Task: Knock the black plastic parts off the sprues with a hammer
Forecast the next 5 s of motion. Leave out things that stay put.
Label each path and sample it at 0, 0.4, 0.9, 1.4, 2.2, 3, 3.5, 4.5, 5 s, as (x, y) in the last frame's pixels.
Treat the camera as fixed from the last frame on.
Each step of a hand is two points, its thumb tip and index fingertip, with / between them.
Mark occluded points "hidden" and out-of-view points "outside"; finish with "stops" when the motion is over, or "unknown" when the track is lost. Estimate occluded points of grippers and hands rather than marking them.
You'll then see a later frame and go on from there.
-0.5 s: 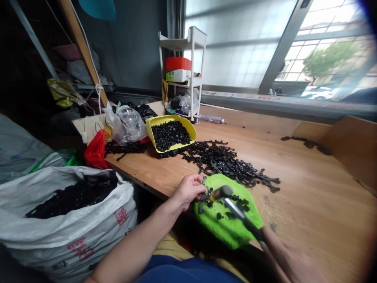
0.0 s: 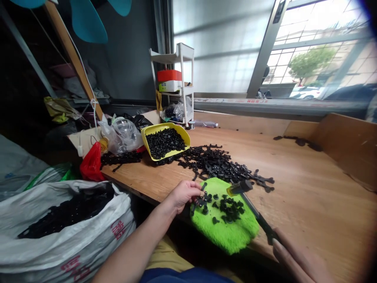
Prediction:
hammer with black handle: hidden hidden (240, 199) (237, 202) (257, 205) (246, 200) (236, 201) (245, 205) (248, 207)
black plastic sprue with parts: (201, 200) (200, 200) (200, 198) (201, 198) (205, 197) (204, 199) (204, 200) (200, 182) (207, 187)
left hand: (204, 194)/(204, 192) (205, 194)/(202, 192) (206, 192)/(202, 189) (206, 192)/(202, 189) (210, 191)/(211, 193) (208, 192)/(211, 192) (207, 192)/(210, 193) (202, 185)/(197, 181) (211, 186)/(205, 185)

